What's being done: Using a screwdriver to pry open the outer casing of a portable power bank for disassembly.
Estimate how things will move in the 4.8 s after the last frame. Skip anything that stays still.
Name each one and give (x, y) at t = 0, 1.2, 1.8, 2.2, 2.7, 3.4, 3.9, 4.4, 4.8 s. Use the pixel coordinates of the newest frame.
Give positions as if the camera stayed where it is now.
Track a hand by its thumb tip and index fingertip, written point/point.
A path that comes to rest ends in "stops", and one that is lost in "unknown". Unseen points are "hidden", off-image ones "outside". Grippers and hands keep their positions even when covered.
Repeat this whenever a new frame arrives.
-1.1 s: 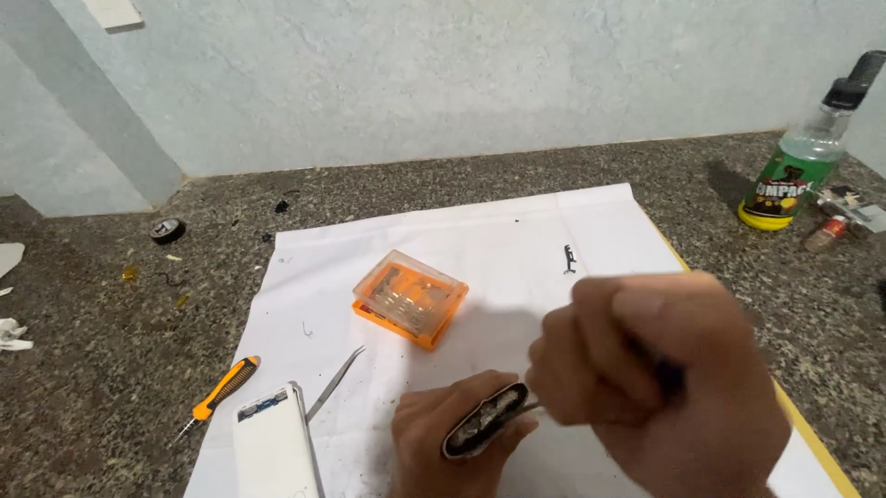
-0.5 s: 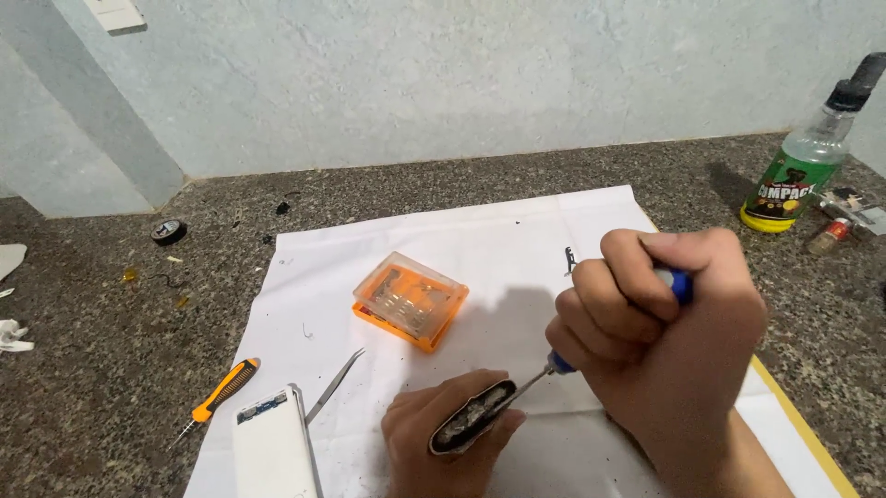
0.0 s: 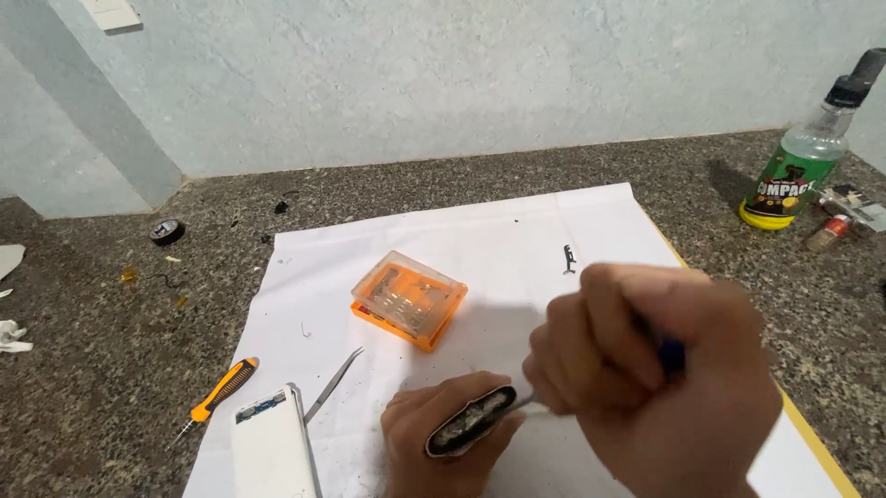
blue-handled screwdriver: (581, 383) (576, 382) (571, 408) (562, 420) (554, 430) (557, 428) (554, 426) (554, 424) (561, 417)
left hand: (528, 411)/(505, 385) (524, 411)/(503, 390) (520, 417)/(506, 395) stops
right hand: (639, 293)/(652, 369) (632, 293)/(650, 366) (602, 325)/(636, 408) (589, 343)/(626, 420) (578, 348)/(617, 436) (577, 343)/(616, 429) (582, 344)/(617, 424) (581, 337)/(613, 424) (580, 330)/(615, 412)

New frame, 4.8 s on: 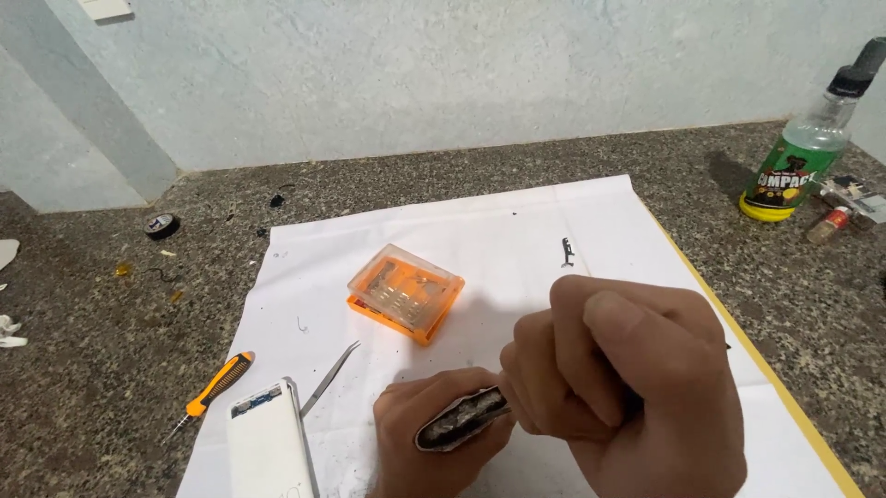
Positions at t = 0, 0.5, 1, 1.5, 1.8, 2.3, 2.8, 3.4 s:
open-ended power bank with dark interior: (461, 419) (461, 414) (461, 413) (460, 413) (460, 410) (461, 401) (477, 410) (488, 424)
blue-handled screwdriver: (555, 405) (565, 371) (567, 366) (567, 367) (568, 363) (563, 324) (589, 400) (633, 357)
left hand: (513, 410)/(504, 386) (518, 402)/(498, 383) (519, 402)/(497, 382) (519, 401)/(497, 382) (518, 401)/(496, 382) (514, 392)/(495, 377) (518, 410)/(523, 381) (527, 419)/(535, 381)
right hand: (575, 317)/(610, 400) (615, 277)/(631, 354) (619, 273)/(632, 347) (619, 273)/(632, 347) (622, 268)/(635, 337) (620, 215)/(647, 270) (676, 266)/(688, 338) (741, 240)/(747, 339)

